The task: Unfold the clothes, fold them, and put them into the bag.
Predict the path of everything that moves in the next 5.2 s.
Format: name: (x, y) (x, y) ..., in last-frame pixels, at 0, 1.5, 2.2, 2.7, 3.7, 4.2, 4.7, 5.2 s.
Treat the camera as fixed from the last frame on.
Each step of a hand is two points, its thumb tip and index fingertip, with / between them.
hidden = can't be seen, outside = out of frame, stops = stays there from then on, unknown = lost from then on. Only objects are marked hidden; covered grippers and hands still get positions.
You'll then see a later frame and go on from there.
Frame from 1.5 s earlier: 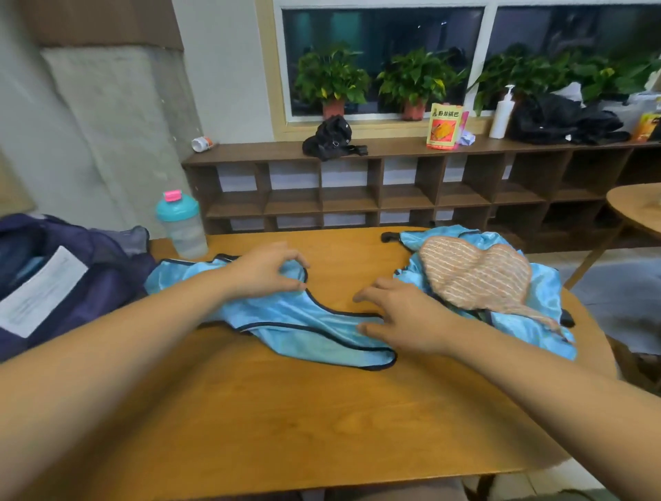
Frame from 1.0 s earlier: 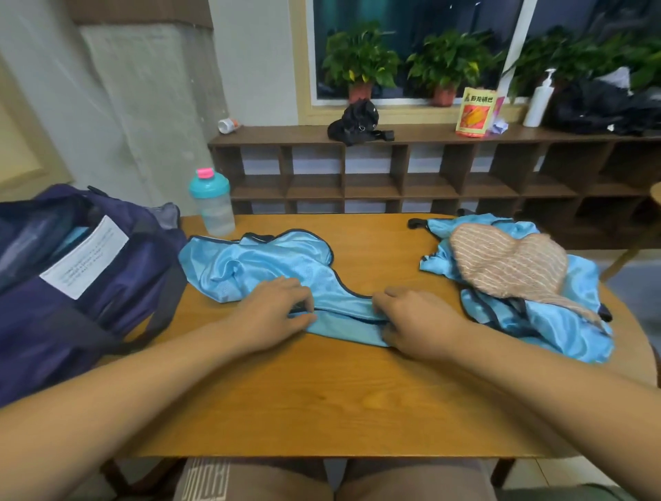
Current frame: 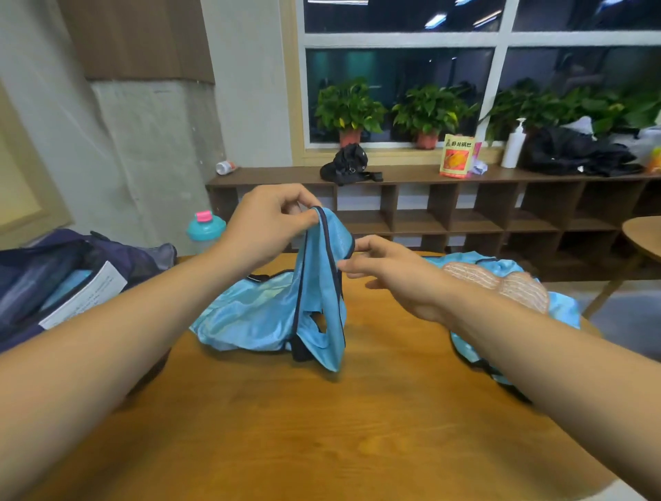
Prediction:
light blue sports vest with black trim: (294, 305) (363, 270) (343, 294) (335, 292) (325, 254) (315, 204) (300, 138) (318, 245)
left hand: (314, 214)/(318, 214) (337, 106)/(318, 112) (318, 87)/(318, 82) (307, 84)/(301, 75) (207, 32)/(198, 26) outside outside outside
right hand: (338, 262)/(341, 256) (360, 12)/outside (328, 103)/(327, 65) (349, 211)/(357, 189) (474, 174)/(475, 174) outside outside outside

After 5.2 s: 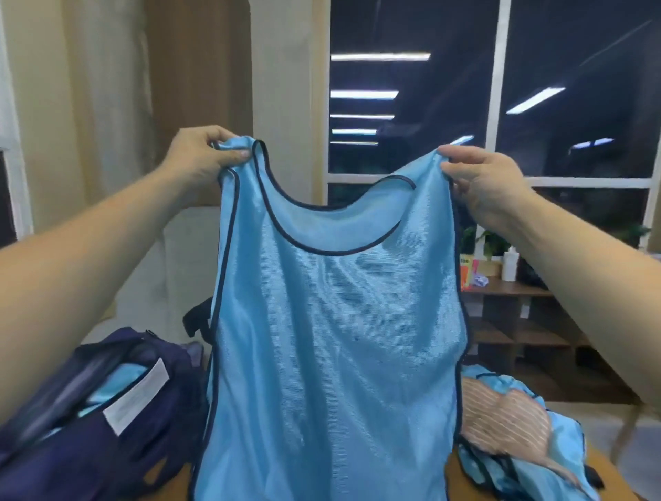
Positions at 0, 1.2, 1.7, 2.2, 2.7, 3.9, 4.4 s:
light blue sports vest with black trim: (336, 356) (341, 474) (353, 448) (354, 448) (351, 445) (338, 451) (341, 475)
left hand: (250, 157)/(242, 152) (291, 351)/(295, 340) (372, 371)/(369, 363) (378, 371)/(375, 358) (365, 345)/(368, 345) (328, 366)/(325, 359) (305, 381)/(291, 370)
right hand: (442, 168)/(438, 155) (387, 355)/(382, 343) (384, 346)/(383, 338) (386, 347)/(385, 338) (392, 346)/(393, 338) (376, 365)/(388, 343) (368, 382)/(378, 357)

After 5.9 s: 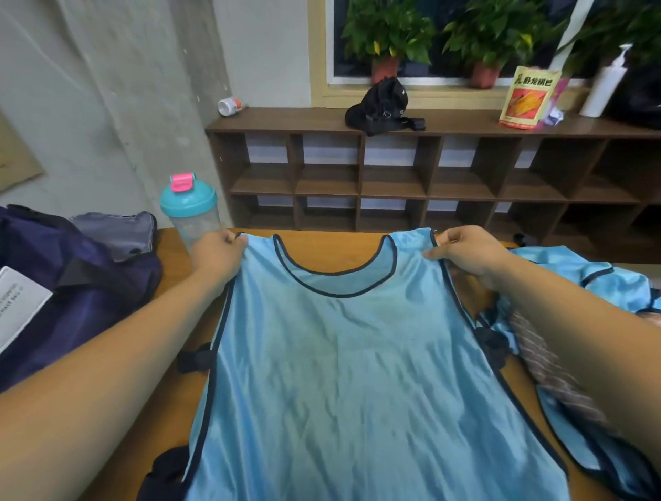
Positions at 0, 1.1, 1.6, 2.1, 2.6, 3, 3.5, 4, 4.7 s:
light blue sports vest with black trim: (351, 382) (348, 377) (349, 375) (349, 375) (351, 363) (357, 345) stops
left hand: (241, 234)/(237, 252) (297, 257)/(293, 251) (331, 278)/(329, 272) (319, 267)/(324, 273) (378, 255)/(381, 256) (387, 257)/(380, 255) (390, 255)/(382, 246) (379, 251)/(387, 246) (386, 254)/(385, 239)
right hand: (422, 253)/(436, 254) (412, 245)/(426, 224) (371, 267)/(372, 270) (371, 255)/(366, 261) (408, 230)/(416, 230) (416, 222)/(431, 234) (418, 234)/(417, 213) (414, 229)/(415, 209) (423, 233)/(430, 204)

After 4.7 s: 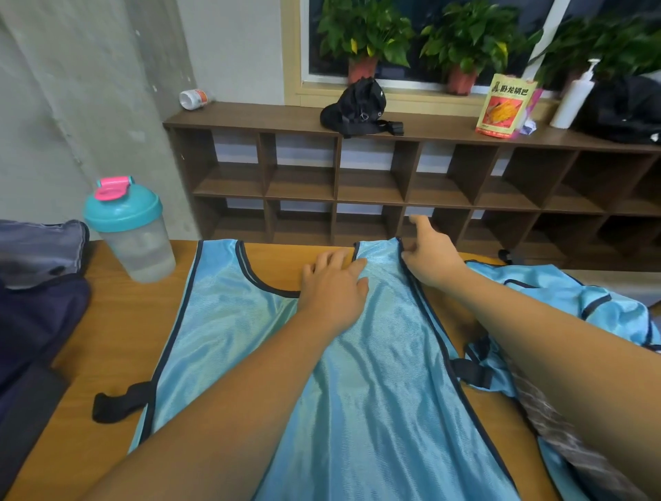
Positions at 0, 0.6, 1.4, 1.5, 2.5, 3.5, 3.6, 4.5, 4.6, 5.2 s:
light blue sports vest with black trim: (325, 377) (330, 384) (303, 400) (302, 399) (303, 397) (309, 411) (311, 418) (302, 444) (305, 462) outside
left hand: (364, 273)/(363, 255) (380, 282)/(376, 269) (267, 242)/(280, 237) (218, 239)/(232, 231) (226, 257)/(222, 246) (253, 266)/(244, 246) (264, 285)/(255, 258) (289, 385)/(273, 335) (317, 441)/(308, 391) outside
right hand: (405, 249)/(412, 216) (425, 296)/(409, 258) (355, 251)/(350, 259) (354, 252)/(350, 259) (347, 261)/(350, 256) (349, 265)/(363, 251) (345, 286)/(356, 267) (354, 380)/(366, 335) (370, 403)/(368, 370) outside

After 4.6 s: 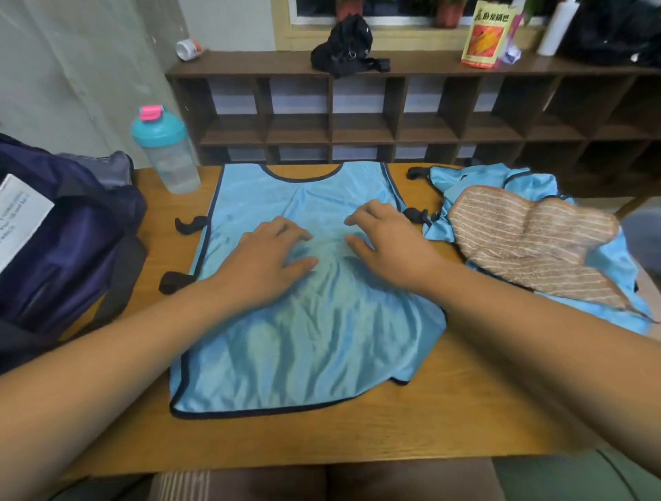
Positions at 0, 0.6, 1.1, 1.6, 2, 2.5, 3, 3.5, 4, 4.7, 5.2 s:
light blue sports vest with black trim: (310, 277) (302, 275) (300, 280) (304, 276) (305, 273) (304, 276) (307, 276) (313, 278) (320, 286) (321, 280) (314, 284)
left hand: (316, 258)/(310, 238) (307, 397)/(304, 385) (258, 261)/(271, 239) (260, 253)/(265, 236) (406, 382)/(394, 345) (377, 340)/(379, 342) (388, 351)/(384, 350) (388, 378)/(384, 373) (367, 390)/(371, 384) (261, 277)/(238, 264) (244, 269)/(203, 267)
right hand: (350, 237)/(349, 224) (375, 356)/(374, 351) (360, 239)/(362, 242) (372, 235)/(361, 223) (420, 311)/(424, 305) (396, 349)/(403, 338) (456, 333)/(459, 325) (482, 355)/(474, 352) (477, 336)/(464, 330) (375, 249)/(380, 228) (399, 223)/(405, 231)

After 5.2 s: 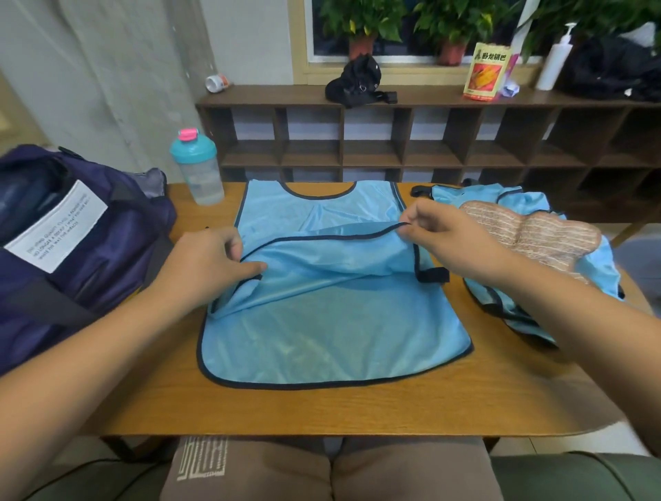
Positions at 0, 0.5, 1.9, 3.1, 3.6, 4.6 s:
light blue sports vest with black trim: (325, 279) (324, 282) (327, 286) (326, 284) (325, 291) (322, 296)
left hand: (265, 265)/(231, 262) (267, 352)/(250, 329) (263, 304)/(259, 310) (288, 235)/(282, 220) (295, 246)/(284, 225) (291, 216)/(291, 211)
right hand: (401, 227)/(406, 234) (423, 323)/(423, 324) (449, 282)/(457, 285) (362, 237)/(371, 216) (373, 234)/(393, 221) (356, 208)/(353, 208)

